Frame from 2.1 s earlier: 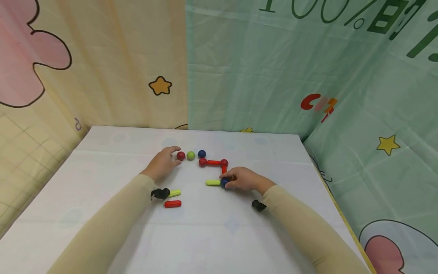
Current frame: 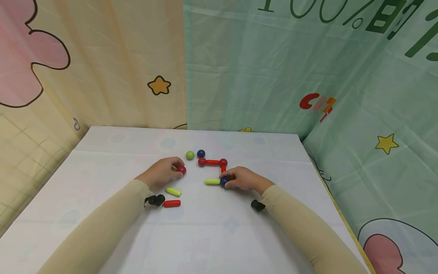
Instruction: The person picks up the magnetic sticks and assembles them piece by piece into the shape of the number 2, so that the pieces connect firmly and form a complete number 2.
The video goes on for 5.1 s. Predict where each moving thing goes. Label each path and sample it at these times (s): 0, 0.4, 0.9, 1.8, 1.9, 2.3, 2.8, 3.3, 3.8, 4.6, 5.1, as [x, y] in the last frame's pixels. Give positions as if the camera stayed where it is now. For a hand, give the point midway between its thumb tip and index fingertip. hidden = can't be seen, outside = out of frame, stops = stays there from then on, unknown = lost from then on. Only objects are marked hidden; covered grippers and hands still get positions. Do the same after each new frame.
red magnetic ball: [182, 170] [186, 176] [189, 178] [199, 180] [199, 180] [201, 180] [201, 180] [203, 180] [203, 180] [207, 178] [208, 176]
left hand: [181, 173] [184, 178] [188, 180] [198, 183] [199, 183] [201, 184] [201, 183] [203, 183] [203, 182] [182, 182] [175, 190]

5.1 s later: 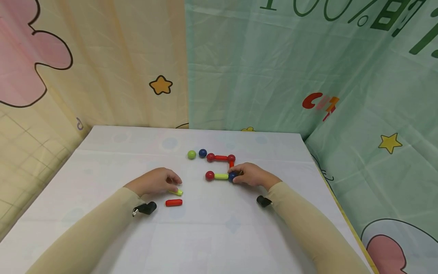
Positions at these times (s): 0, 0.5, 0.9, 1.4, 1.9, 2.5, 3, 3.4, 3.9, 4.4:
yellow-green magnetic stick: [177, 192] [177, 190] [178, 188] [180, 185] [192, 180] [202, 182] [207, 184] stops
left hand: [177, 190] [176, 192] [176, 190] [178, 186] [190, 184] [202, 182] [206, 183] stops

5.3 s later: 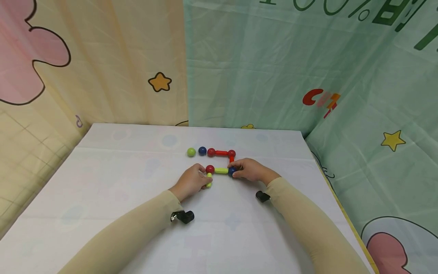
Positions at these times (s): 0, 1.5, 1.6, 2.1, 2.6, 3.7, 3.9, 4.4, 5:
yellow-green magnetic ball: [191, 152] [191, 152] [191, 152] [191, 152] [189, 158] [192, 176] stops
left hand: [207, 178] [189, 151] [190, 152] [190, 153] [188, 159] [192, 178] [193, 179] stops
right hand: [228, 173] [228, 173] [228, 173] [228, 173] [228, 173] [228, 173] [228, 173] [228, 168] [206, 171]

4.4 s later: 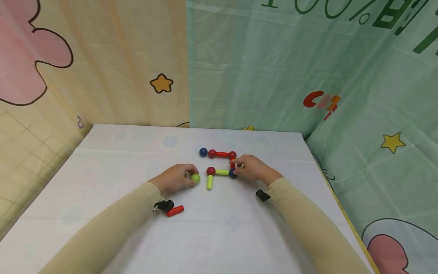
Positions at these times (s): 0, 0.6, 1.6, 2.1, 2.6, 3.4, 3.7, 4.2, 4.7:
yellow-green magnetic ball: [196, 179] [196, 179] [199, 182] [202, 185] [205, 186] [208, 186] stops
left hand: [195, 181] [195, 181] [198, 184] [202, 187] [204, 188] [206, 188] [206, 188] [204, 187] [187, 200]
right hand: [229, 169] [207, 172] [208, 169] [208, 167] [208, 167] [208, 166] [208, 165] [224, 168] [229, 171]

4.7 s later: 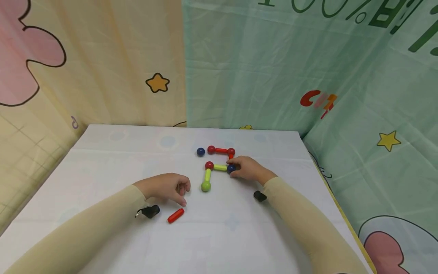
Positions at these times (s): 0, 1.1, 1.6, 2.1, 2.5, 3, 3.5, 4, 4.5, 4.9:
red magnetic stick: [176, 215] [182, 201] [181, 196] [182, 191] [194, 185] [211, 182] [218, 183] stops
left hand: [185, 200] [180, 206] [179, 200] [180, 195] [192, 189] [210, 186] [217, 186] stops

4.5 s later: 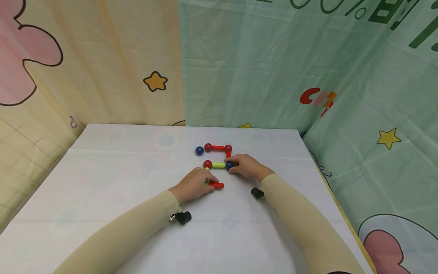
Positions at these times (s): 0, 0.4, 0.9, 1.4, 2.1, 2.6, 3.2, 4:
left hand: [216, 188] [216, 188] [215, 188] [216, 188] [215, 189] [214, 178] [195, 152] [198, 152]

